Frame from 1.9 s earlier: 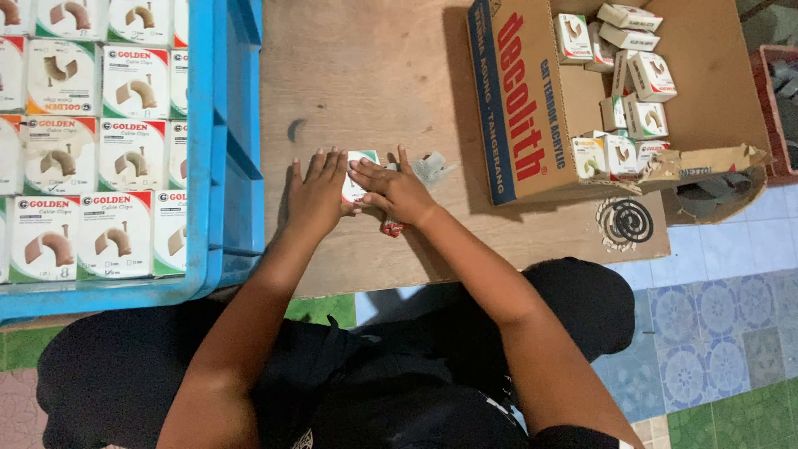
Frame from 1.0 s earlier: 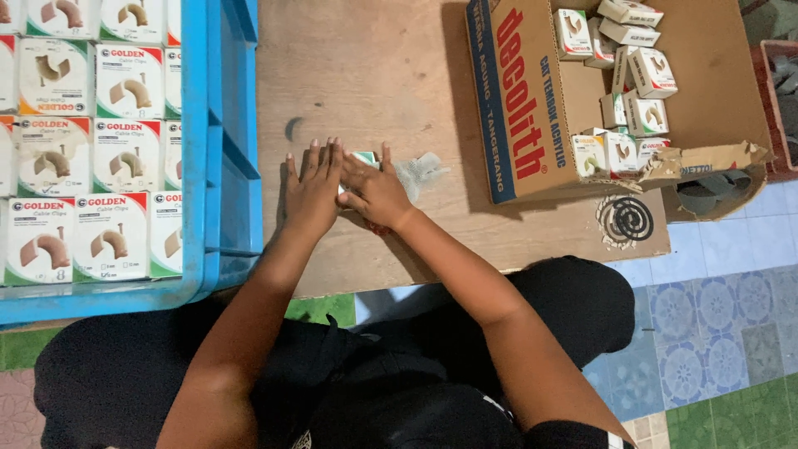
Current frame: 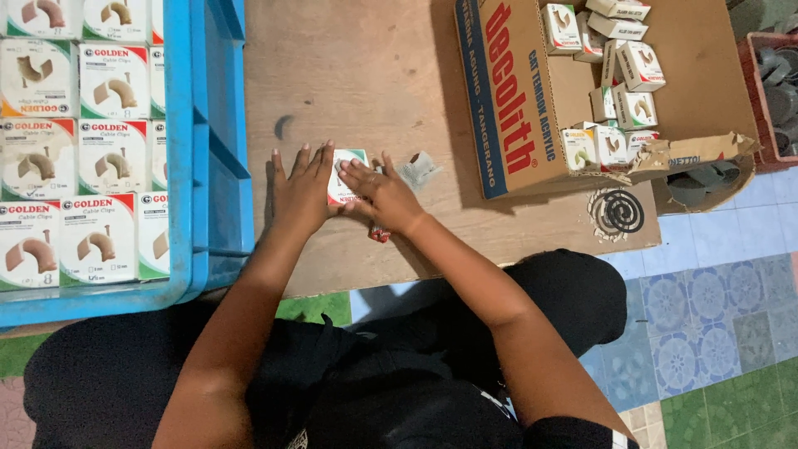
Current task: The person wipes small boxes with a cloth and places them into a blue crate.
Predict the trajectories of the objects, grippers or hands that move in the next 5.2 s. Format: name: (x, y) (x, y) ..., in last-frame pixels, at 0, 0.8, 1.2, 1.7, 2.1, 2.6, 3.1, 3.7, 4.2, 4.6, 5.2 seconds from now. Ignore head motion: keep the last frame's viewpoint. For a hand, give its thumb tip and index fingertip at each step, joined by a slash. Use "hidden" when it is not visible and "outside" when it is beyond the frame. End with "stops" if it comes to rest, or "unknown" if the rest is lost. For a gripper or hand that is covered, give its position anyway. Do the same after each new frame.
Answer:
grey cloth glove with red cuff: (405, 186) (405, 185) (405, 187) (403, 188) (402, 186) (404, 197) (406, 192) (404, 189) (405, 191) (402, 210) (401, 211)
left hand: (340, 209)/(329, 142) (342, 207)/(324, 140) (336, 204)/(328, 142) (338, 205)/(328, 143) (345, 207)/(328, 145) (344, 205)/(328, 144) (337, 205)/(326, 143) (336, 200)/(316, 139) (345, 201)/(330, 146) (345, 207)/(339, 160) (345, 207)/(346, 174)
right hand: (344, 209)/(339, 177) (333, 202)/(333, 161) (336, 210)/(340, 166) (332, 201)/(331, 166) (340, 189)/(341, 153) (346, 219)/(346, 180) (340, 211)/(346, 171) (328, 203)/(330, 172) (346, 197)/(358, 158) (373, 204)/(357, 185) (374, 193)/(366, 181)

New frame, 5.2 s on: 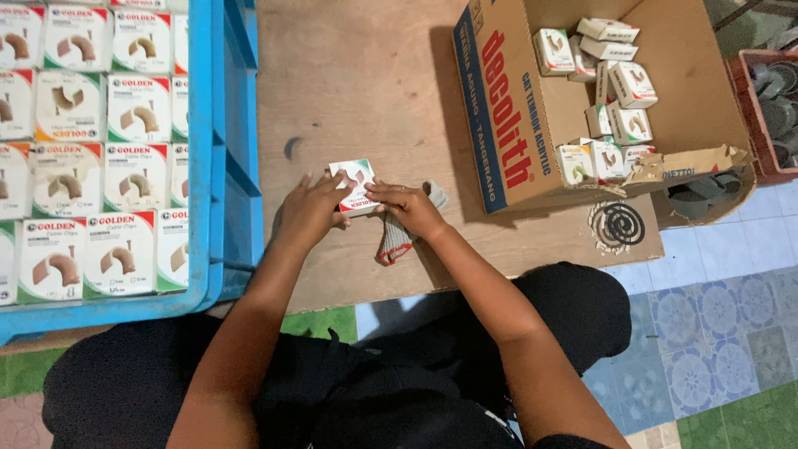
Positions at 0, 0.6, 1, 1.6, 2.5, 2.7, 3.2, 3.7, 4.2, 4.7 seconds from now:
small white Golden cable clips box: (354, 187) (365, 186) (358, 176) (347, 169) (350, 178) (349, 179) (350, 182) (346, 181) (353, 182) (353, 184)
grey cloth glove with red cuff: (401, 223) (401, 223) (401, 223) (401, 223) (398, 220) (389, 213) (385, 212) (390, 206) (397, 205) (391, 216)
left hand: (348, 221)/(349, 190) (352, 199)/(350, 189) (349, 180)/(340, 167) (348, 198)/(326, 149) (340, 204)/(336, 179) (339, 202)/(336, 180) (339, 204)/(319, 162) (340, 205)/(324, 163) (341, 206)/(327, 163) (340, 209)/(333, 158)
right hand: (375, 208)/(368, 196) (382, 187)/(378, 180) (373, 162)/(369, 153) (363, 164)/(359, 134) (389, 209)/(383, 200) (381, 183)/(382, 182) (346, 221)/(348, 180) (338, 192)/(342, 159) (337, 215)/(335, 185) (344, 215)/(339, 185)

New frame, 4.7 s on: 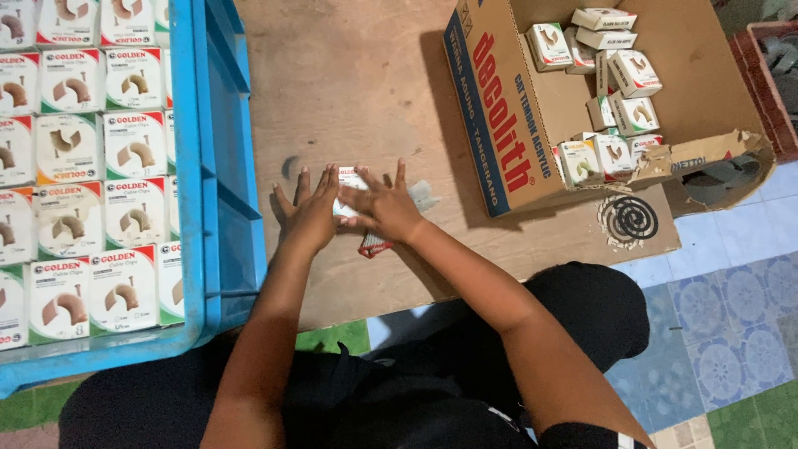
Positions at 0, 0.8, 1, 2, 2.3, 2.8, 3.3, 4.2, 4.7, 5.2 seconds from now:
small white Golden cable clips box: (353, 192) (352, 190) (352, 190) (355, 193) (353, 191) (355, 191) (354, 192) (360, 199) (343, 221) (135, 243)
left hand: (342, 218)/(331, 168) (337, 222)/(331, 170) (347, 222)/(333, 172) (349, 216)/(335, 175) (349, 214)/(334, 173) (345, 216)/(335, 173) (353, 219)/(337, 174) (353, 236)/(344, 182) (338, 280)/(316, 191) (139, 306)/(43, 203)
right hand: (346, 224)/(340, 193) (356, 236)/(343, 215) (354, 205)/(349, 184) (361, 247)/(358, 214) (358, 237)/(355, 207) (346, 230)/(344, 201) (362, 219)/(383, 162) (380, 236)/(368, 169) (368, 280)/(352, 179) (197, 292)/(128, 188)

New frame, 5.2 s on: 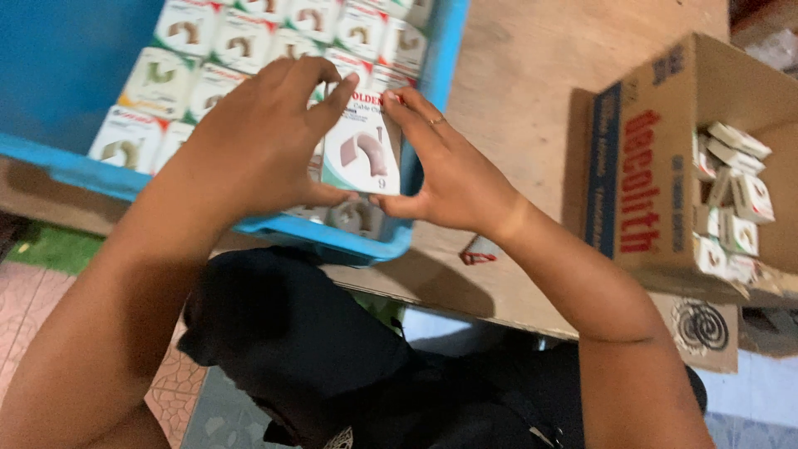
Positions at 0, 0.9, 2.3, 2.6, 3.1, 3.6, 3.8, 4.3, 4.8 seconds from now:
small white Golden cable clips box: (363, 143) (266, 107) (253, 106) (253, 106) hidden hidden hidden hidden hidden
left hand: (342, 193)/(347, 81) (240, 149)/(247, 44) (250, 135)/(241, 94) (354, 145)/(337, 42) (540, 235)/(535, 181) (505, 246)/(502, 212) (502, 243)/(495, 211) (493, 241)/(480, 208) (558, 261)/(564, 214)
right hand: (380, 204)/(390, 100) (286, 144)/(274, 57) (267, 158)/(256, 80) (349, 157)/(336, 62) (523, 241)/(528, 198) (498, 255)/(504, 221) (499, 254)/(498, 220) (482, 250)/(492, 217) (562, 265)/(569, 231)

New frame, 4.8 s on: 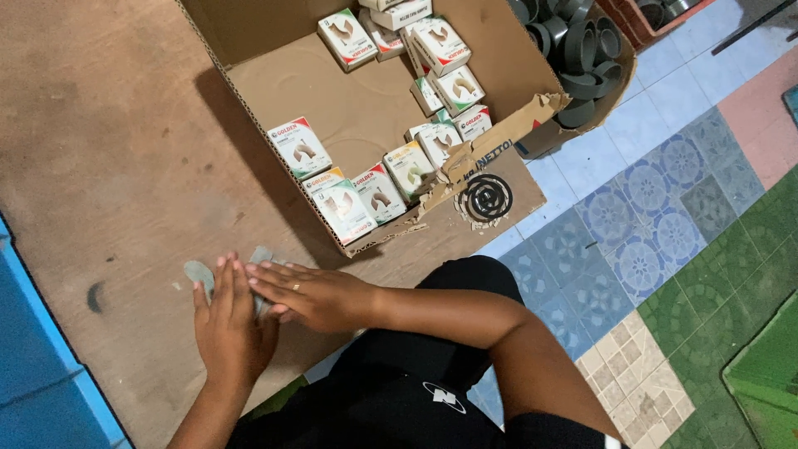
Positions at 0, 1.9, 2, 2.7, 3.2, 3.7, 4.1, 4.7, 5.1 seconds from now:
small white Golden cable clips box: (344, 211) hidden hidden (333, 134) (247, 171) (192, 281) (202, 298) (196, 308) (192, 305)
left hand: (284, 302)/(238, 261) (350, 207)/(325, 178) (364, 209)/(334, 168) (333, 175)/(302, 96) (277, 208)/(209, 113) (218, 315)/(160, 260) (225, 324)/(176, 281) (223, 331)/(172, 290) (225, 330)/(171, 286)
right hand: (281, 315)/(253, 281) (362, 195)/(334, 162) (360, 187)/(335, 153) (374, 170)/(325, 98) (321, 200)/(254, 115) (251, 289)/(189, 246) (251, 307)/(198, 272) (255, 272)/(235, 263) (238, 347)/(226, 307)

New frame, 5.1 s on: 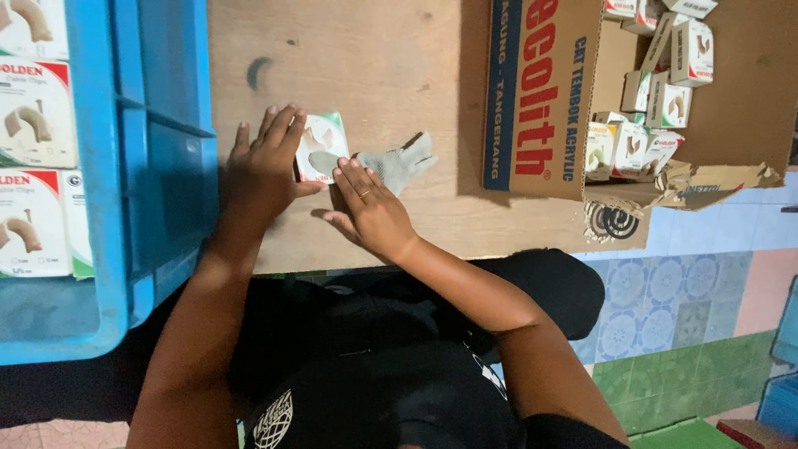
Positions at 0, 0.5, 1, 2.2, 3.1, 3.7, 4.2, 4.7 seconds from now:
grey cloth glove with red cuff: (380, 172) (378, 156) (385, 151) (389, 104) stops
small white Golden cable clips box: (320, 148) (311, 150) (317, 142) (341, 89) (342, 92) (336, 88) (335, 85) (346, 89)
left hand: (316, 190)/(302, 113) (316, 184)/(294, 110) (317, 180)/(300, 107) (334, 126)/(325, 52) (336, 127)/(320, 41) (336, 119)/(326, 43) (336, 120)/(330, 42) (327, 124)/(330, 52)
right hand: (323, 216)/(335, 171) (308, 205)/(327, 132) (321, 202)/(326, 127) (352, 151)/(340, 118) (326, 133)/(327, 88) (340, 109)/(351, 66) (335, 119)/(349, 73) (328, 120)/(344, 79)

